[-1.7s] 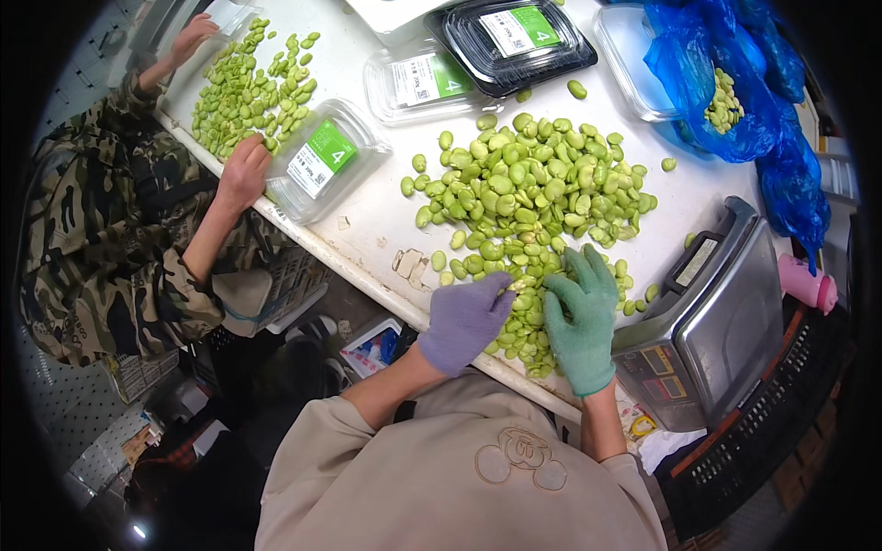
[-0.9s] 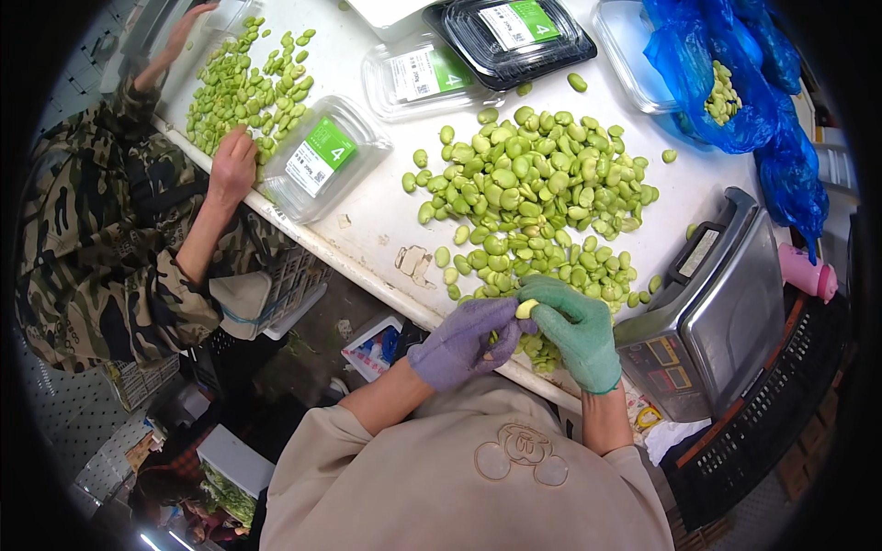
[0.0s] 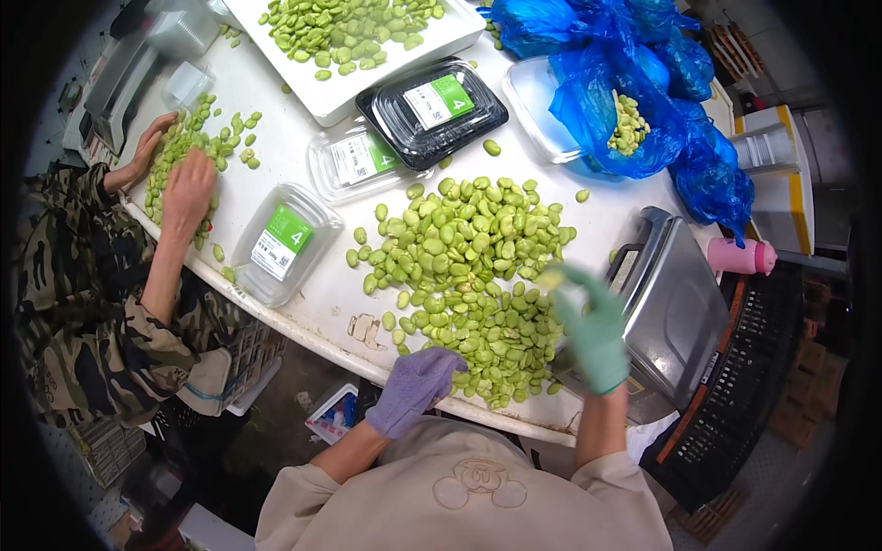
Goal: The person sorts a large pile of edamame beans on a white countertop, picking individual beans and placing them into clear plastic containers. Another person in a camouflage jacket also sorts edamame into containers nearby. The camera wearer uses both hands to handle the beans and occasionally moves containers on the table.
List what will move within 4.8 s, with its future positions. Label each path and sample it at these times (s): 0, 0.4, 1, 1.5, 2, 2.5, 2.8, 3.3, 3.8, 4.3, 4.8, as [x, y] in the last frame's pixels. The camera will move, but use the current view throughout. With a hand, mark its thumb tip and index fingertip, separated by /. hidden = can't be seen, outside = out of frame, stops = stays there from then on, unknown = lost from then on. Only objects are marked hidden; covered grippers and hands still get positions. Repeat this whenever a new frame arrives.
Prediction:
left hand: [457, 365]/[458, 370] [431, 347]/[428, 333] [439, 337]/[440, 327] [419, 333]/[418, 325] [418, 321]/[417, 310] [430, 300]/[427, 302] [430, 300]/[425, 304] [412, 312]/[411, 310] [409, 319]/[407, 313] [424, 333]/[423, 320] [451, 330]/[458, 307]
right hand: [557, 289]/[561, 265] [571, 277]/[571, 254] [489, 325]/[484, 309] [459, 330]/[467, 319] [480, 330]/[490, 326] [522, 348]/[525, 341] [516, 342]/[514, 339] [551, 334]/[544, 323] [623, 258]/[621, 228] [526, 323]/[516, 304] [505, 327]/[500, 312]

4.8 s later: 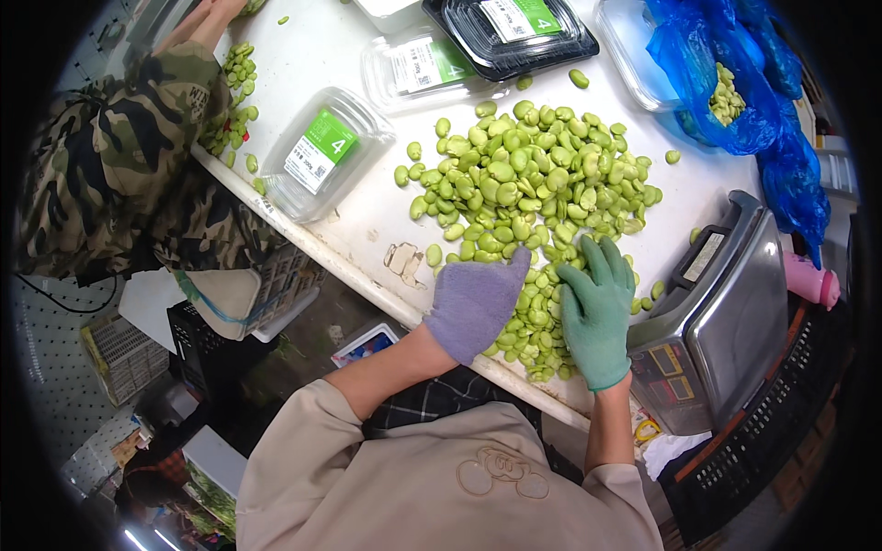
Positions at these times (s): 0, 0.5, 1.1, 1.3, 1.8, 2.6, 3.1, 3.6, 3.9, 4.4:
left hand: [503, 280]/[516, 255] [506, 286]/[489, 273] [432, 268]/[435, 285] [469, 276]/[462, 279] [471, 271]/[469, 266] [470, 279]/[466, 271] [509, 292]/[499, 291] [509, 293]/[509, 286] [504, 283]/[502, 277] [502, 284]/[499, 267]
right hand: [566, 288]/[563, 269] [587, 292]/[587, 268] [522, 279]/[506, 251] [565, 301]/[546, 276] [586, 334]/[575, 308] [570, 325]/[569, 303] [552, 294]/[543, 263] [574, 315]/[569, 294] [571, 319]/[571, 294] [580, 308]/[586, 279]

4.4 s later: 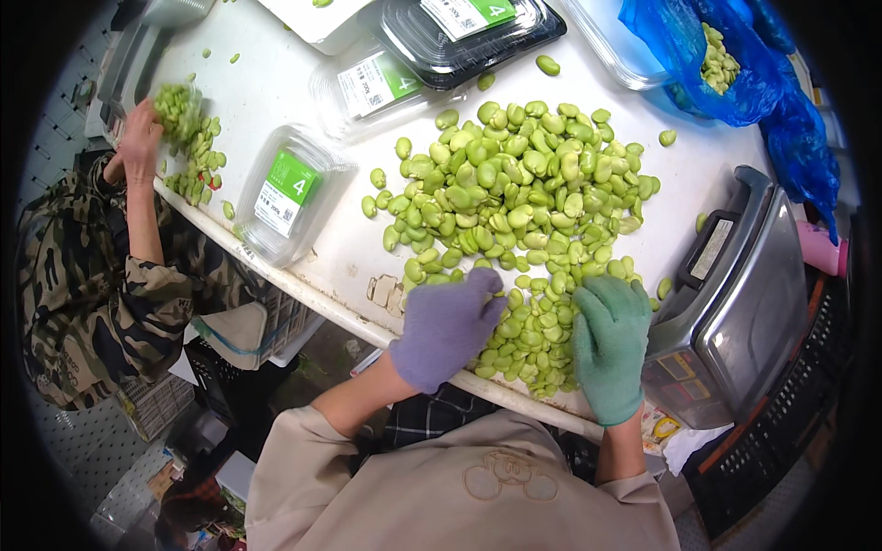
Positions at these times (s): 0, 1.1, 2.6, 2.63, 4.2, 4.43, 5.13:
pale yellow-green bean: hidden [517, 265] hidden hidden [767, 75] hidden hidden
left hand: [493, 302]/[487, 285] [505, 283]/[499, 258] [462, 291]/[459, 269] [460, 290]/[458, 269] [453, 280]/[450, 261] [410, 274]/[397, 247] [467, 299]/[459, 266]
right hand: [578, 319]/[582, 289] [535, 281]/[527, 254] [514, 279]/[507, 259] [511, 275]/[503, 255] [794, 136]/[794, 115] [649, 238]/[649, 210] [507, 291]/[486, 261]

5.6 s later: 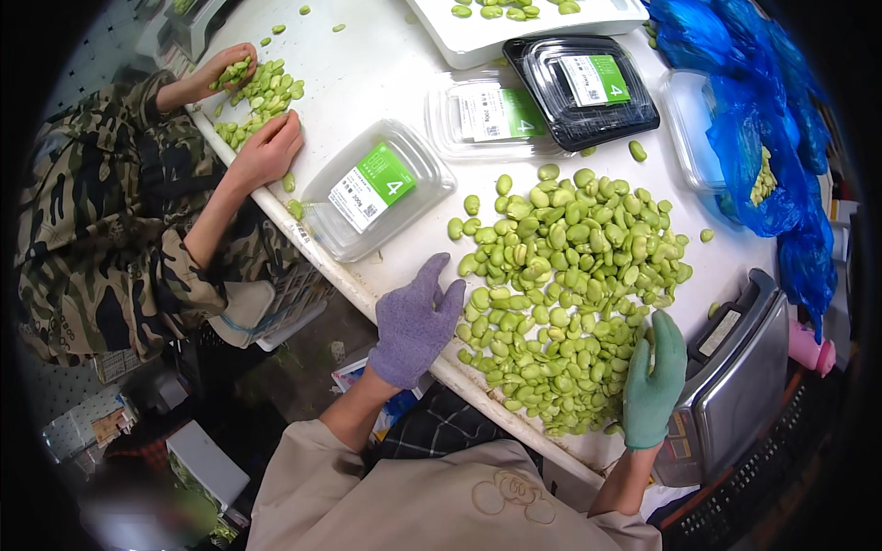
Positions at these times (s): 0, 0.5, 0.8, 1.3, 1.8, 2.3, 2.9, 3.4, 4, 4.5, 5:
blemished green bean: hidden hidden hidden hidden hidden hidden hidden [587, 307] [608, 319] [796, 213] hidden
left hand: [458, 287]/[444, 257] [498, 301]/[489, 274] [531, 309]/[526, 284] [537, 366]/[550, 334] [497, 313]/[503, 284] [503, 317]/[508, 299] [462, 277]/[467, 264] [537, 209]/[541, 188] [549, 201]/[557, 187] [562, 205]/[571, 189] [555, 199]/[562, 182]
right hand: [644, 346]/[656, 317] [632, 320]/[655, 293] [586, 305]/[600, 273] [586, 379]/[578, 350] [610, 340]/[612, 324] [583, 313]/[590, 310] [571, 301]/[577, 286] [579, 318]/[582, 296] [608, 324]/[590, 309] [795, 224]/[807, 206] [620, 323]/[628, 296]

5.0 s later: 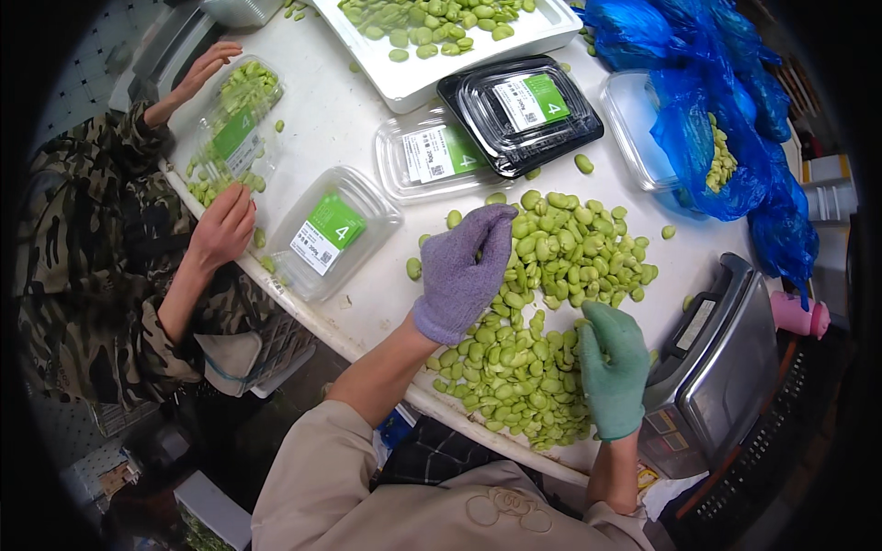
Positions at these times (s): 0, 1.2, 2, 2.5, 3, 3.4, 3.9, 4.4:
left hand: [500, 226]/[506, 209] [489, 206]/[495, 191] [483, 202]/[484, 189] [485, 201]/[486, 188] [447, 183]/[457, 176] [428, 169]/[448, 167] [424, 176]/[447, 170] [449, 181]/[467, 180]
right hand: [584, 333]/[588, 306] [523, 344]/[523, 323] [498, 339]/[494, 303] [559, 336]/[558, 303] [510, 354]/[503, 329] [479, 330]/[468, 299] [533, 364]/[528, 338] [513, 364]/[511, 344]

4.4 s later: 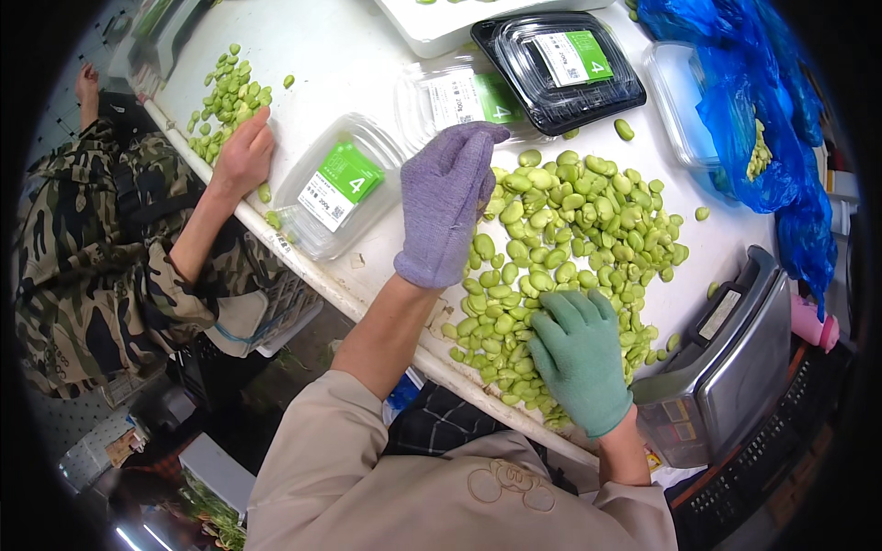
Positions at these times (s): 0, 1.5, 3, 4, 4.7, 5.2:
light green bean: hidden hidden hidden hidden [654, 336] [590, 301]
left hand: [487, 132]/[505, 133] [493, 148]/[506, 148] [555, 262]/[554, 242] [563, 282]/[561, 267] [583, 284]/[577, 278] [590, 287]/[580, 298]
right hand: [537, 337]/[537, 315] [743, 262]/[749, 234] [599, 270]/[614, 244] [589, 295]/[591, 283] [633, 322]/[638, 310] [584, 316]/[594, 277]

